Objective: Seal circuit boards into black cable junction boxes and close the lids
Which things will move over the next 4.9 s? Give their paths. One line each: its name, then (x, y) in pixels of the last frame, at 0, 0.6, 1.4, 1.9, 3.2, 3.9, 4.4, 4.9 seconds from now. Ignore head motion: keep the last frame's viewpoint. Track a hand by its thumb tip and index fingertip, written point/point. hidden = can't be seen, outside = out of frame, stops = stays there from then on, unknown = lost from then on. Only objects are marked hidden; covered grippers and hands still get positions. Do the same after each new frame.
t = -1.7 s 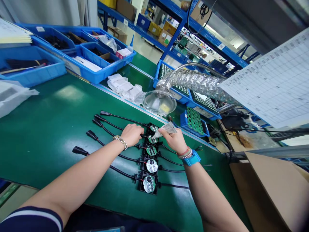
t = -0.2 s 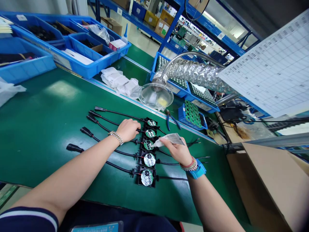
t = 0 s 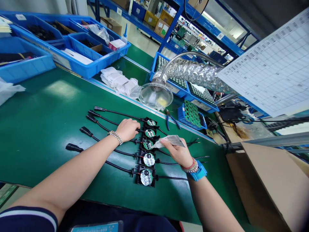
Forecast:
white sealant tube: (168, 141) (164, 135) (164, 137) (166, 144) (175, 168) (166, 159) (170, 167) (180, 176)
left hand: (138, 132)/(138, 130) (138, 136)/(137, 134) (137, 144)/(137, 140) (137, 144)/(137, 141) (138, 160)/(139, 156) (138, 160)/(139, 156) (138, 160)/(139, 157) (137, 161)/(140, 153)
right hand: (162, 140)/(159, 144) (157, 134)/(155, 138) (156, 137)/(154, 142) (159, 144)/(156, 147) (168, 165)/(163, 166) (159, 158)/(155, 160) (161, 165)/(157, 164) (172, 173)/(165, 169)

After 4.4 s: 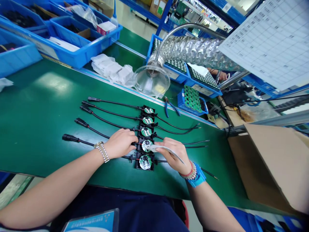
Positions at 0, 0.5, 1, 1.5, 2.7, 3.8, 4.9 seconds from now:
white sealant tube: (166, 150) (175, 158) (171, 165) (174, 174) (168, 172) (183, 117) (176, 112)
left hand: (135, 147)/(136, 144) (134, 148)/(137, 141) (133, 162)/(133, 157) (133, 162)/(133, 157) (133, 162)/(133, 157) (131, 161)/(132, 157) (134, 169)/(138, 163)
right hand: (157, 149)/(153, 148) (167, 156)/(161, 153) (164, 163)/(158, 161) (167, 173)/(160, 166) (160, 171)/(155, 165) (181, 116)/(181, 117) (168, 163)/(163, 162)

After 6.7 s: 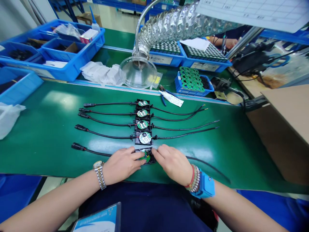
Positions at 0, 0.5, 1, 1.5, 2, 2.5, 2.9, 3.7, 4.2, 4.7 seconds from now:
left hand: (141, 166)/(145, 162) (141, 167)/(144, 162) (140, 167)/(145, 163) (140, 166)/(145, 163) (139, 165)/(143, 163) (132, 160)/(136, 153) (130, 156)/(131, 155) (131, 158)/(132, 158) (130, 160)/(130, 159) (132, 159)/(133, 157)
right hand: (158, 155)/(153, 152) (159, 157)/(157, 159) (159, 155)/(155, 157) (158, 155)/(155, 157) (148, 166)/(144, 156) (148, 167)/(143, 161) (148, 167)/(142, 161) (147, 167)/(140, 158) (145, 170)/(138, 159) (156, 160)/(153, 159)

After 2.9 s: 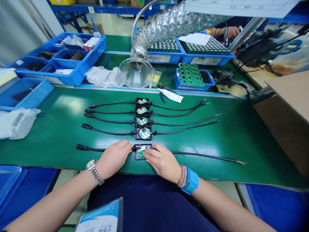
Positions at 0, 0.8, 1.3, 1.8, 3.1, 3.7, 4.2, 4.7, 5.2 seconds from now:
black junction box with cables: (143, 152) (144, 152) (143, 152) (144, 154) (144, 160) stops
black junction box with cables: (144, 133) (144, 133) (144, 133) (144, 133) (144, 138) (143, 138) (143, 139) stops
left hand: (131, 150)/(132, 149) (131, 152)/(133, 152) (131, 154)/(132, 154) (133, 153)/(134, 152) (131, 139)/(132, 137) (138, 136)/(138, 139) (140, 151)/(142, 145) stops
right hand: (147, 160)/(142, 155) (146, 160)/(140, 152) (145, 163)/(139, 153) (155, 154)/(153, 153) (159, 136)/(157, 136) (164, 140)/(159, 139) (154, 150)/(153, 150) (155, 144)/(155, 149) (156, 141)/(156, 145)

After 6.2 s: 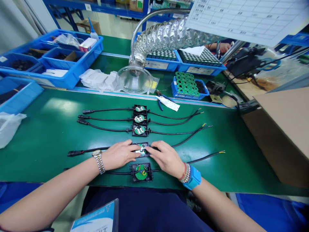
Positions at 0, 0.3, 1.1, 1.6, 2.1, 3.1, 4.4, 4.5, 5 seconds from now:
left hand: (136, 158)/(140, 155) (134, 157)/(137, 156) (128, 147)/(129, 146) (133, 148)/(129, 154) (131, 151)/(129, 153) (135, 159)/(136, 145) (141, 159)/(148, 151) (141, 158)/(149, 152) (139, 159)/(148, 153)
right hand: (151, 154)/(146, 149) (143, 158)/(141, 150) (143, 157)/(139, 153) (143, 157)/(139, 154) (143, 157)/(135, 150) (142, 158)/(137, 150) (158, 156)/(150, 151) stops

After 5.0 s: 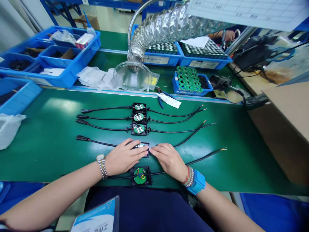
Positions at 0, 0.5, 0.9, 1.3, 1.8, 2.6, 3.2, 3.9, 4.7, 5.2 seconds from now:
black junction box with cables: (141, 150) (141, 153) (141, 178) stops
black junction box with cables: (139, 129) (139, 129) (139, 129) (139, 129) (139, 129) (140, 142) stops
left hand: (138, 159)/(148, 152) (120, 155)/(121, 153) (117, 185)/(122, 178) (134, 190)/(139, 170) (127, 133)/(129, 126) (136, 139)/(135, 141) (136, 154)/(140, 148) (136, 153)/(141, 147) stops
right hand: (157, 155)/(149, 149) (159, 156)/(154, 154) (162, 179)/(155, 173) (147, 190)/(141, 177) (155, 134)/(151, 129) (158, 148)/(153, 145) (152, 150)/(151, 149) (154, 140)/(150, 140) (152, 141)/(149, 143) (147, 148)/(142, 140)

